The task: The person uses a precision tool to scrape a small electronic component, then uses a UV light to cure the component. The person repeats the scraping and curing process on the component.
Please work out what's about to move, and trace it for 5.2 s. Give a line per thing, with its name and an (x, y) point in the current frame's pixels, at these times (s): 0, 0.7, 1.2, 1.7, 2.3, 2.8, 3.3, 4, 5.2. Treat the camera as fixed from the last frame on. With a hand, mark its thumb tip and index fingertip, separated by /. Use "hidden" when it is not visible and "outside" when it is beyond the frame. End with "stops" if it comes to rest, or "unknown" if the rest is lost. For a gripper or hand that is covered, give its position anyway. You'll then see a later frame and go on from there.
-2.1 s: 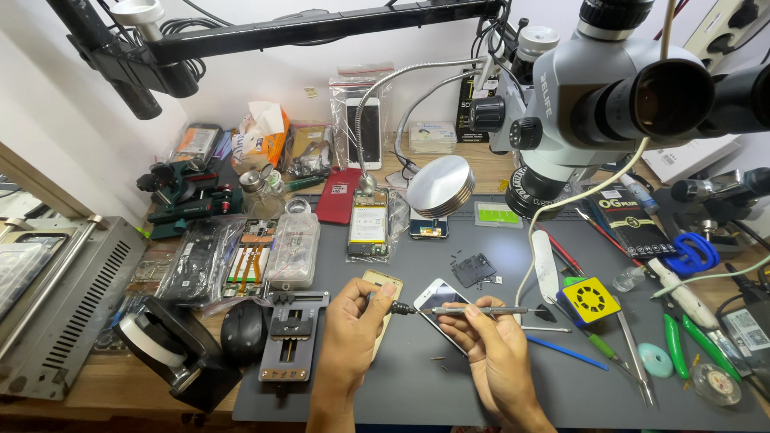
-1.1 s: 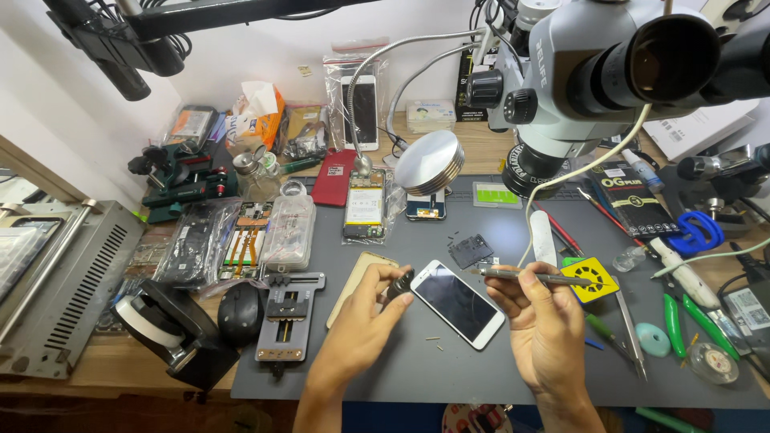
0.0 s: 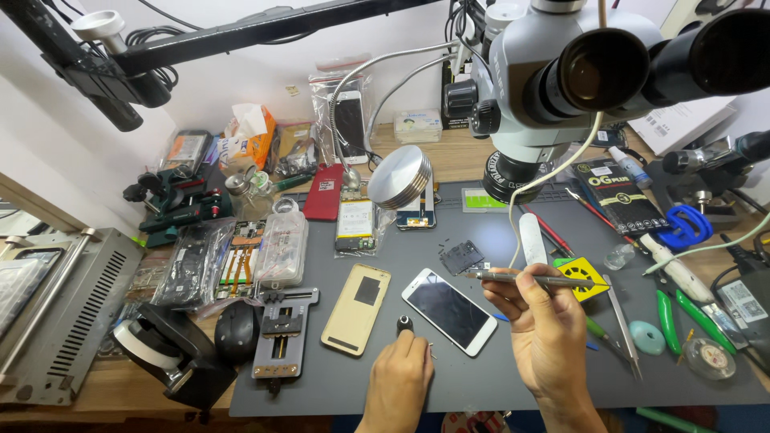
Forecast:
grey metal precision knife: (532, 279) (528, 273) (529, 275) (496, 292) (489, 299) (515, 302) (509, 299) stops
tiny pale strip component: hidden (413, 256) (417, 258) (440, 284) (441, 282) (416, 267) stops
left hand: (427, 349)/(421, 361) (410, 266)/(408, 258) (416, 266)/(422, 259) (426, 273)/(427, 271) (431, 282)/(436, 283) (401, 270)/(409, 268) (400, 272)/(410, 271) stops
right hand: (525, 277)/(526, 272) (529, 273)/(509, 260) (508, 268)/(493, 258) (465, 283)/(458, 272) (451, 291)/(449, 286) (485, 284)/(474, 262) (483, 282)/(472, 275) (480, 284)/(472, 276) (473, 289)/(464, 279)

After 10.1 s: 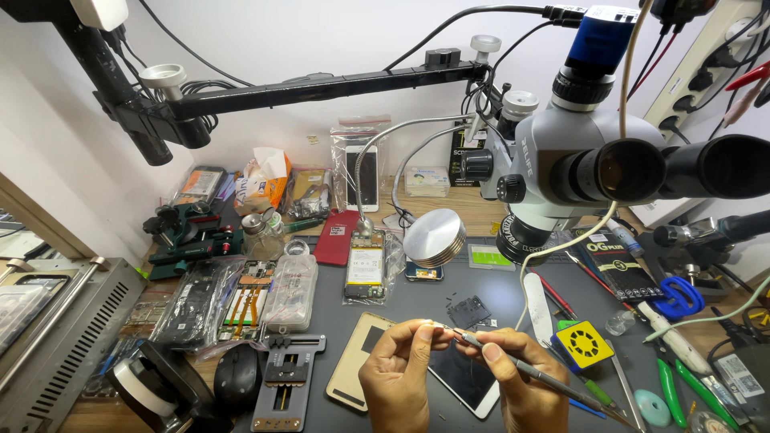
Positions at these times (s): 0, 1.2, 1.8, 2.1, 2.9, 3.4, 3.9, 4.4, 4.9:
grey metal precision knife: (522, 367) (507, 366) (507, 380) (507, 381) (507, 381) (507, 381) (511, 382) (507, 370) (505, 380)
tiny pale strip component: (437, 325) (454, 335) (440, 325) (439, 325) (438, 325) (438, 324) (439, 325) (453, 337) (464, 377)
left hand: (427, 328)/(433, 326) (445, 338)/(449, 337) (432, 333)/(433, 330) (432, 333)/(432, 329) (431, 333)/(432, 329) (431, 332)/(431, 329) (429, 330)/(434, 327) (441, 336)/(449, 337) (457, 364)/(462, 375)
right hand: (487, 347)/(478, 336) (469, 348)/(469, 343) (480, 361)/(477, 353) (478, 363)/(477, 356) (480, 362)/(478, 357) (480, 362)/(477, 356) (483, 361)/(482, 356) (477, 351)/(471, 340) (472, 376)/(461, 358)

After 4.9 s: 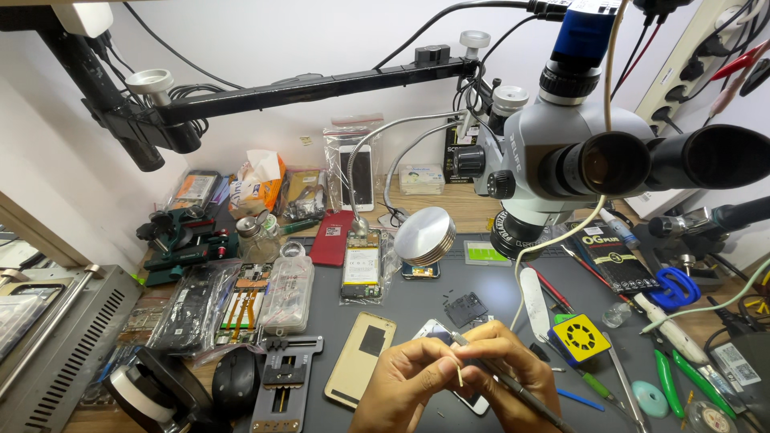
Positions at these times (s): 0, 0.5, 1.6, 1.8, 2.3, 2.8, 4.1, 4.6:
grey metal precision knife: (500, 376) (501, 375) (504, 368) (506, 369) (531, 367) (525, 372) (499, 381) (490, 385)
tiny pale strip component: (460, 374) (462, 380) (459, 343) (461, 343) (434, 327) stops
left hand: (453, 361)/(458, 372) (455, 370)/(452, 380) (451, 344)/(454, 346) (454, 347)/(457, 347) (419, 331)/(425, 329) stops
right hand: (467, 373)/(456, 356) (468, 379)/(463, 363) (472, 349)/(469, 349) (473, 350)/(470, 350) (496, 341)/(489, 337) (486, 350)/(484, 340) (464, 363)/(461, 348) (456, 366)/(455, 354)

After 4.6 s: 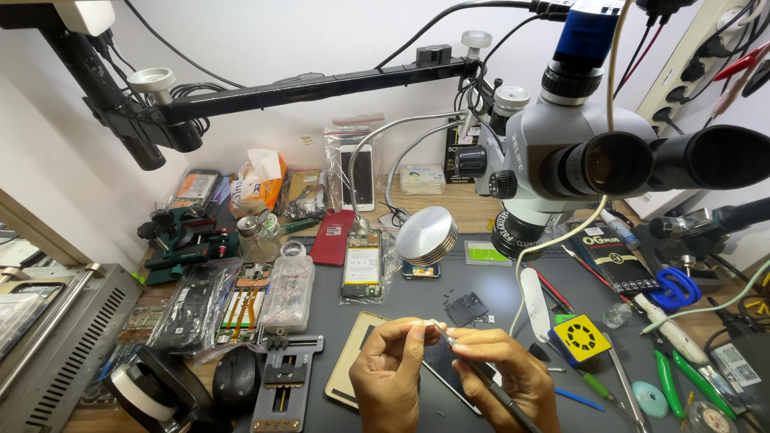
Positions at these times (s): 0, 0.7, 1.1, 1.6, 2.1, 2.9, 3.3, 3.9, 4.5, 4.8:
grey metal precision knife: (490, 384) (494, 381) (494, 382) (524, 365) (495, 375) (491, 373) (484, 377) (501, 373) (497, 382) (496, 385)
left hand: (420, 328)/(424, 326) (421, 328)/(425, 324) (422, 328)/(426, 325) (366, 321)/(372, 327) (382, 360)/(386, 368) (389, 366)/(394, 371) (392, 372)/(395, 375) (389, 369)/(395, 373) (393, 377)/(395, 375) (394, 378)/(397, 375)
right hand: (456, 365)/(455, 353) (462, 364)/(460, 352) (461, 362)/(458, 350) (472, 348)/(465, 329) (458, 374)/(454, 377) (449, 371)/(445, 369) (447, 374)/(444, 368) (464, 368)/(460, 368) (458, 378)/(456, 373) (455, 381)/(453, 373)

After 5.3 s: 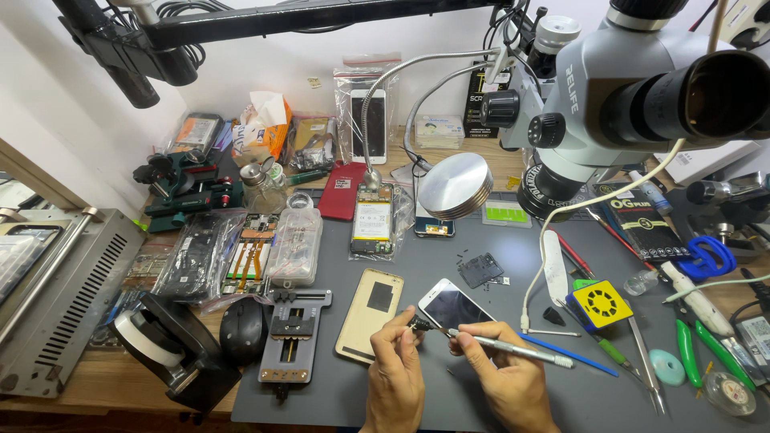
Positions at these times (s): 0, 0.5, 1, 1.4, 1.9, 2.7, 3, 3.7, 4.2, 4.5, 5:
grey metal precision knife: (505, 346) (505, 334) (508, 332) (511, 331) (510, 331) (511, 330) (516, 329) (541, 329) (549, 327) (552, 326) (561, 312)
small black cylindrical tool: (419, 325) (420, 326) (429, 326) (432, 331) (430, 331) (428, 332) (431, 338) (458, 367) (433, 336) stops
left hand: (408, 339)/(405, 332) (403, 335)/(407, 331) (408, 342)/(410, 337) (410, 344)/(411, 342) (407, 344)/(408, 341) (407, 334)/(411, 336) (405, 330)/(409, 335) (443, 349)/(443, 345) (395, 320)/(405, 326) (392, 319)/(401, 323) (416, 291)/(425, 287)
right hand: (463, 341)/(461, 331) (468, 331)/(462, 324) (476, 329)/(469, 325) (473, 333)/(464, 328) (478, 331)/(471, 330) (480, 329)/(470, 324) (485, 324)/(476, 317) (505, 319)/(496, 310) (516, 316)/(505, 306) (518, 314)/(508, 307) (520, 296)/(507, 289)

